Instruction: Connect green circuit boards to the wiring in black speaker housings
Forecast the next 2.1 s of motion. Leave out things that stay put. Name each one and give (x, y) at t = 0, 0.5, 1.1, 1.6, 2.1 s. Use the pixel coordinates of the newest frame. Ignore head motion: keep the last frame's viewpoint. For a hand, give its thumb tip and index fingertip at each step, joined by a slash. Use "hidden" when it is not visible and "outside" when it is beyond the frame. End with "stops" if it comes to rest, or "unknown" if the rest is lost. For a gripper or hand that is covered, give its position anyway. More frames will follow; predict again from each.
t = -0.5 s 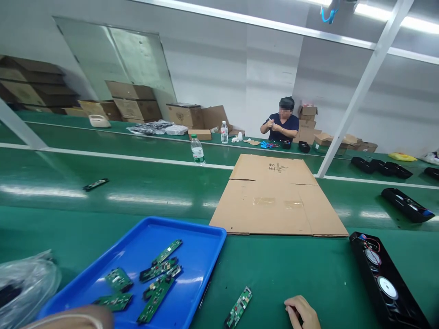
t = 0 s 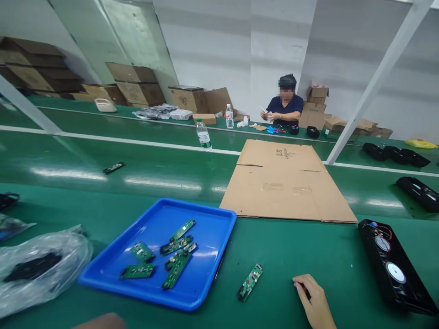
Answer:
green circuit board: (176, 271) (176, 271) (165, 258) (179, 252) (191, 258)

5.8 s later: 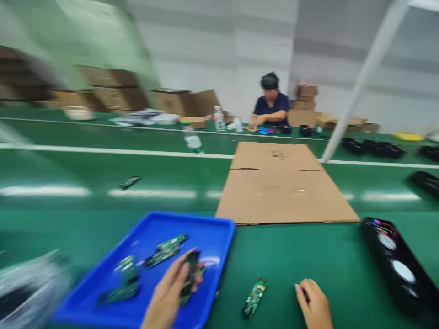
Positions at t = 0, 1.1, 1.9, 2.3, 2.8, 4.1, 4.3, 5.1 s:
green circuit board: (161, 256) (161, 256) (167, 259) (175, 257) (171, 257) (254, 283) (256, 285) (249, 301)
green circuit board: (189, 274) (170, 270) (181, 271) stops
left hand: (188, 264)/(196, 253) (171, 273)/(173, 257) (158, 267)/(162, 262) (168, 265)/(164, 268) (165, 269)/(164, 268) (251, 300)/(248, 298) (252, 300)/(248, 298) (254, 302)/(255, 314)
right hand: (295, 286)/(297, 298) (291, 285)/(297, 297) (291, 285)/(297, 297) (291, 285)/(296, 297) (290, 284)/(296, 296) (259, 299)/(258, 313) (259, 299)/(259, 312) (258, 314)/(256, 315)

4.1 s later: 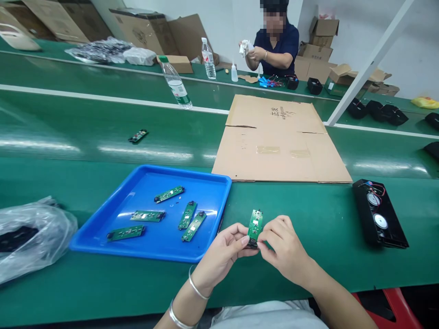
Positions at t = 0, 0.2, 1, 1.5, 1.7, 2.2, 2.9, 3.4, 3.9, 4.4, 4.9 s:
green circuit board: (169, 194) (169, 194) (169, 194) (169, 194) (169, 194) (169, 194) (171, 187) (254, 213) (253, 224) stops
green circuit board: (255, 227) (257, 228) (251, 240) (248, 241) (223, 212) (165, 205) (173, 202) stops
left hand: (253, 239)/(250, 237) (254, 239)/(250, 237) (256, 240)/(256, 248) (254, 238)/(251, 252) (219, 220)/(219, 222) (171, 209)/(173, 218) (165, 187)/(161, 189) (244, 230)/(241, 216) (256, 229)/(260, 217) stops
right hand: (260, 239)/(259, 248) (260, 239)/(260, 247) (259, 249)/(257, 249) (259, 249)/(254, 252) (276, 231)/(270, 229) (276, 226)/(275, 226) (276, 226)/(274, 227) (266, 213)/(262, 211) (267, 227)/(265, 221) (263, 235)/(262, 241) (264, 235)/(264, 242)

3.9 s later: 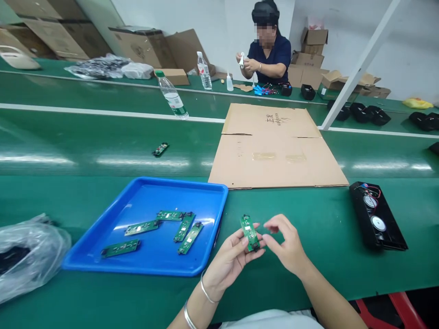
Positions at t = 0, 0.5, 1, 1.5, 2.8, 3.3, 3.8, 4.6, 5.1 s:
green circuit board: (250, 232) (247, 232) (249, 234) (253, 245) (160, 243) stops
green circuit board: (143, 228) (143, 228) (143, 228) (143, 228) (128, 220) (237, 249) (239, 239) (242, 241) (246, 244)
left hand: (252, 238)/(256, 225) (250, 237)/(255, 225) (252, 240)/(257, 226) (253, 249)/(262, 245) (132, 224)/(133, 219) (242, 252)/(245, 241) (246, 245)/(248, 232) (245, 249)/(248, 235) (248, 245)/(253, 243)
right hand: (263, 236)/(261, 229) (260, 244)/(259, 250) (260, 244)/(261, 251) (259, 254)/(260, 252) (272, 227)/(271, 229) (254, 251)/(245, 240) (255, 255)/(255, 237) (261, 251)/(260, 255) (263, 254)/(259, 261)

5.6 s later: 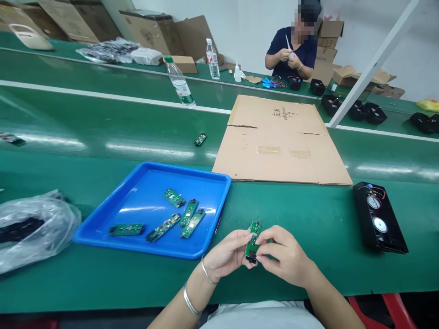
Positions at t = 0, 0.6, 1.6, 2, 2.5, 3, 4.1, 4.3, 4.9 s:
green circuit board: (253, 242) (253, 260) (137, 204) stops
green circuit board: (200, 139) (200, 139) (200, 139) (206, 143) (209, 187) (263, 235) stops
left hand: (254, 235)/(257, 247) (254, 254)/(252, 270) (202, 156)/(198, 150) (218, 150)/(214, 146) (208, 193)/(202, 193) (250, 239)/(249, 229) (256, 242)/(260, 235) (259, 245)/(266, 239) (260, 246)/(268, 238)
right hand: (259, 253)/(257, 259) (251, 274)/(260, 279) (271, 224)/(269, 226) unknown

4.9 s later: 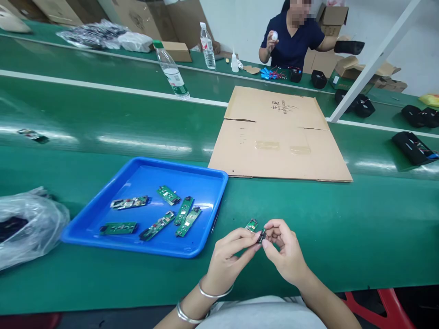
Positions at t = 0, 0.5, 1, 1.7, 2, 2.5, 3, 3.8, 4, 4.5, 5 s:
green circuit board: (157, 226) (157, 226) (157, 226) (157, 226) (157, 226) (157, 226) (157, 226) (152, 218) (150, 218) (229, 236) (229, 255)
green circuit board: (119, 228) (119, 228) (119, 228) (118, 225) (114, 222) (114, 223) (118, 225) (102, 224) stops
green circuit board: (261, 236) (263, 235) (203, 194) (202, 199) stops
left hand: (258, 246)/(266, 238) (259, 244)/(267, 240) (208, 203)/(217, 201) (111, 223)/(109, 222) (117, 220)/(107, 214) (117, 219)/(119, 213) (130, 220)/(134, 214) (155, 214)/(153, 210) (154, 215)/(150, 207) (235, 236)/(236, 223) (242, 245)/(251, 239)
right hand: (262, 242)/(262, 232) (264, 239)/(260, 232) (253, 233)/(251, 228) (254, 233)/(251, 228) (255, 233)/(252, 227) (255, 233)/(252, 227) (255, 232)/(252, 227) (254, 233)/(251, 228) (254, 233)/(251, 228) (225, 255)/(220, 255) (227, 266)/(227, 267)

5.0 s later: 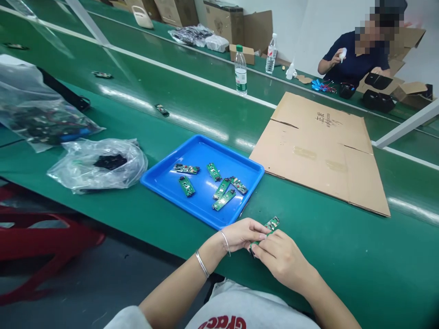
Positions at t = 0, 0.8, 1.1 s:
green circuit board: (257, 243) (204, 188) hidden
left hand: (269, 239)/(274, 236) (201, 185)/(203, 179) (215, 188)/(216, 183)
right hand: (256, 252)/(253, 253) (287, 228)/(283, 225) (286, 229)/(283, 226)

